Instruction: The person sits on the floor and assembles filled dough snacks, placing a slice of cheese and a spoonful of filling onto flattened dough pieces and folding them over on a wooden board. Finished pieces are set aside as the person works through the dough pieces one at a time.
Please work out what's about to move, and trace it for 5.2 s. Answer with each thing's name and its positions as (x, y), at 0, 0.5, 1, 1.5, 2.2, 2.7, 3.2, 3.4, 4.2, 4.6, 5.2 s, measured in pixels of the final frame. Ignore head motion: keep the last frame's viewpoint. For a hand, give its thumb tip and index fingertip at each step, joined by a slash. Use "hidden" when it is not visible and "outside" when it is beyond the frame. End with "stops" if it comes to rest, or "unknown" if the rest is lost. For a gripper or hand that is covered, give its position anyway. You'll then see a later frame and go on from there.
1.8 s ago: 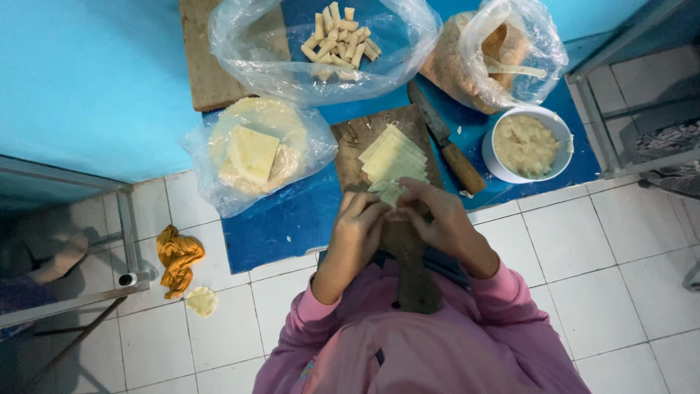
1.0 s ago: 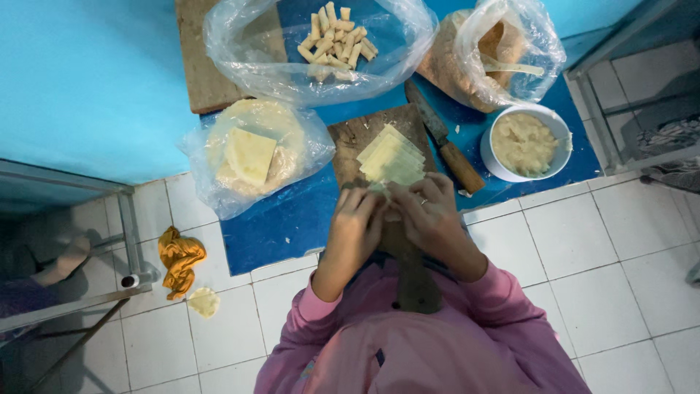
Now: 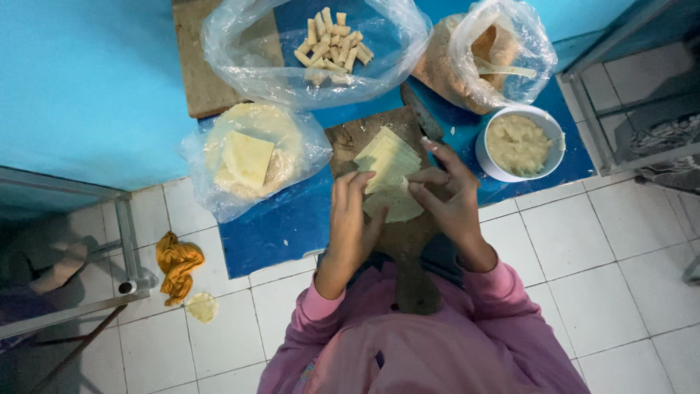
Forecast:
small plastic spoon: (506, 70) (506, 70) (506, 70) (501, 67) (495, 64) (495, 58) (538, 72) (472, 146) (403, 219) (434, 174) (503, 75)
thin dough wrapper for a mini roll: (400, 184) (394, 211) (388, 206) (365, 32) stops
left hand: (383, 208)/(372, 173) (399, 220)/(391, 191) (382, 217)/(378, 199) (377, 211)/(363, 193) (374, 205)/(366, 196) (379, 209)/(374, 204) (374, 219)/(368, 205) (369, 219)/(364, 210) (368, 214)/(362, 209) (376, 217)/(369, 213) (377, 222)/(377, 214)
right hand: (411, 186)/(429, 142) (404, 213)/(397, 165) (395, 214)/(385, 158) (468, 67)/(498, 22) (512, 59)/(506, 48) (506, 43)/(513, 20) (574, 64)/(598, 33) (509, 146)/(525, 118) (427, 250)/(429, 242) (517, 150)/(543, 149) (411, 218)/(417, 197)

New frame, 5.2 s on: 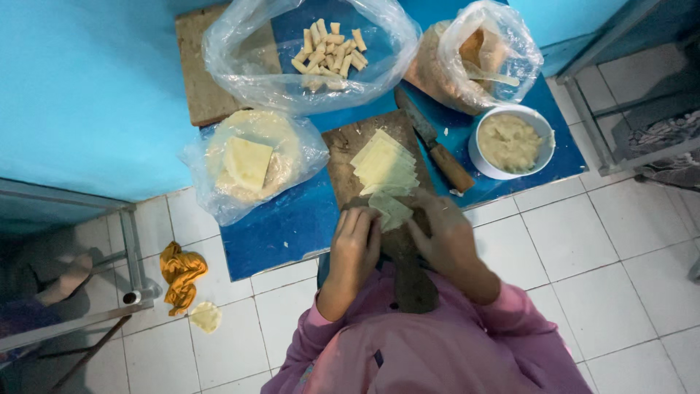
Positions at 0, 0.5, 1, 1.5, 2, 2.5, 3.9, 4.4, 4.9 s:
thin dough wrapper for a mini roll: (390, 210) (385, 208) (381, 208) (381, 207) (380, 208) (378, 206) (370, 186) (380, 205) (339, 148)
left hand: (377, 224)/(376, 216) (380, 226)/(380, 216) (383, 230)/(381, 217) (379, 227)/(379, 216) (376, 227)/(377, 217) (376, 218)/(375, 211) (364, 197)/(361, 171) (393, 209)/(367, 173) (378, 198)/(354, 171)
right hand: (410, 220)/(415, 198) (396, 222)/(407, 192) (401, 236)/(391, 210) (395, 226)/(391, 211) (394, 228)/(387, 212) (390, 214)/(383, 192) (387, 189)/(388, 169) (395, 208)/(392, 167) (428, 84)/(446, 31)

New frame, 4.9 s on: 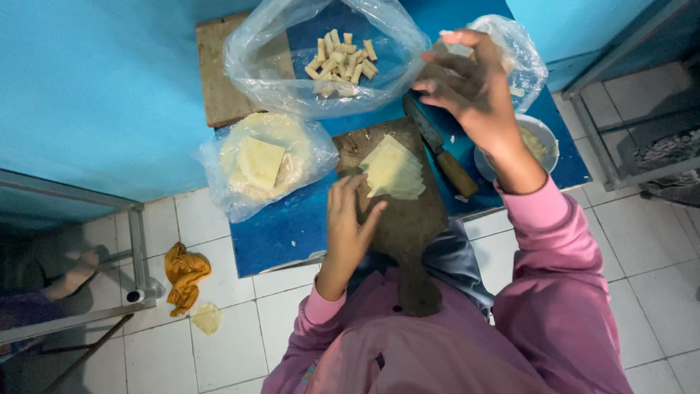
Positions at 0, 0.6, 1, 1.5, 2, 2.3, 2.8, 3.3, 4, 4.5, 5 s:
small plastic spoon: (494, 85) (489, 82) (485, 79) (523, 75) (429, 207) (408, 217) (407, 220) (410, 216) (412, 217) (531, 110) (504, 81)
thin dough wrapper for a mini roll: (348, 154) (292, 70) stops
thin dough wrapper for a mini roll: hidden (385, 164) (384, 165) (389, 214) (386, 225) stops
left hand: (384, 203)/(361, 176) (381, 193)/(370, 190) (380, 189)/(371, 175) (369, 221)/(364, 208) (366, 238)/(364, 226) (367, 230)/(364, 223) (367, 230)/(366, 224) (369, 230)/(367, 223) (374, 227)/(366, 216) (368, 234)/(366, 221) (378, 236)/(374, 223)
right hand: (436, 93)/(454, 43) (490, 91)/(495, 76) (493, 71)/(492, 65) (557, 65)/(575, 54) (462, 198)/(468, 188) (435, 217)/(443, 208) (434, 227)/(445, 217) (438, 222)/(449, 211) (438, 216)/(450, 203) (563, 112)/(579, 104) (414, 234)/(419, 204)

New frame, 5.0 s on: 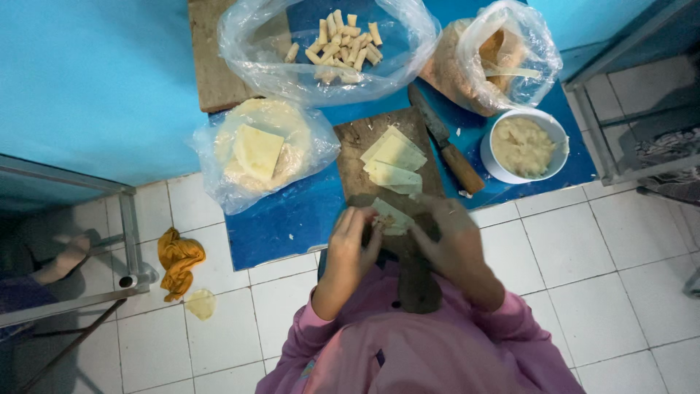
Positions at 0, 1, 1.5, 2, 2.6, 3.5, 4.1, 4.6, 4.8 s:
right hand: (414, 227)/(420, 198) (405, 230)/(394, 203) (411, 229)/(421, 198) (408, 224)/(418, 190) (385, 228)/(393, 201) (393, 225)/(395, 204) (391, 225)/(390, 191) (394, 224)/(388, 202) (392, 232)/(384, 203)

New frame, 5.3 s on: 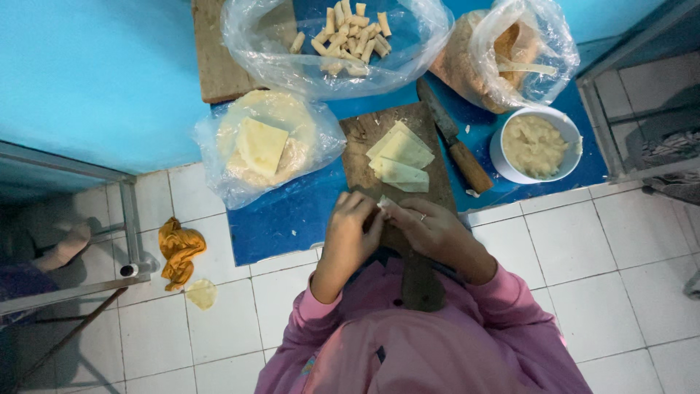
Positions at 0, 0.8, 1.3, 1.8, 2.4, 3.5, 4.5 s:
small plastic spoon: (527, 67) (527, 67) (527, 67) (527, 67) (527, 67) (512, 65) (516, 59)
left hand: (382, 215)/(376, 212) (382, 213)/(380, 206) (377, 207)/(375, 197) (369, 196)/(368, 172) (376, 176)/(365, 159) (378, 164)/(394, 155) (391, 173)/(384, 167)
right hand: (397, 222)/(382, 202) (394, 210)/(382, 180) (393, 211)/(382, 189) (393, 196)/(400, 164) (422, 161)/(401, 129) (522, 70)/(519, 34) (524, 49)/(527, 22)

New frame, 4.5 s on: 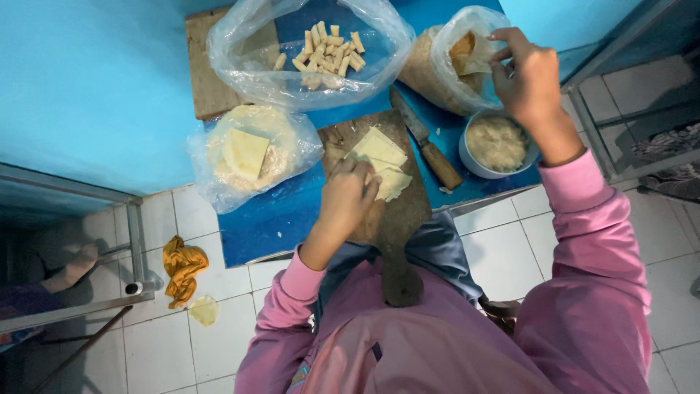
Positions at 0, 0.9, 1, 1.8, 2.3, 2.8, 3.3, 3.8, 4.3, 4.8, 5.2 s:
small plastic spoon: (481, 67) (487, 60) (496, 60) (494, 65) (511, 98) (412, 216) (400, 229) (401, 230) (403, 236) (404, 239) (421, 209)
thin dough wrapper for a mini roll: (390, 183) (391, 179) (391, 179) (394, 189) (388, 218) (384, 233) stops
left hand: (376, 179)/(370, 174) (376, 180)/(370, 173) (378, 180)/(371, 175) (392, 193)/(385, 188) (378, 213)/(370, 210) (366, 231)/(363, 216) (363, 234)/(361, 218) (375, 237)/(363, 216) (378, 238)/(364, 213) (378, 238)/(367, 212) (370, 239)/(361, 214)
right hand: (491, 58)/(490, 34) (512, 41)/(520, 16) (531, 42)/(542, 16) (523, 44)/(536, 20) (553, 95)/(576, 72) (447, 208)/(454, 188) (433, 237)/(442, 227) (432, 241)/(439, 233) (437, 252)/(437, 246) (440, 254)/(440, 251) (466, 206)/(478, 192)

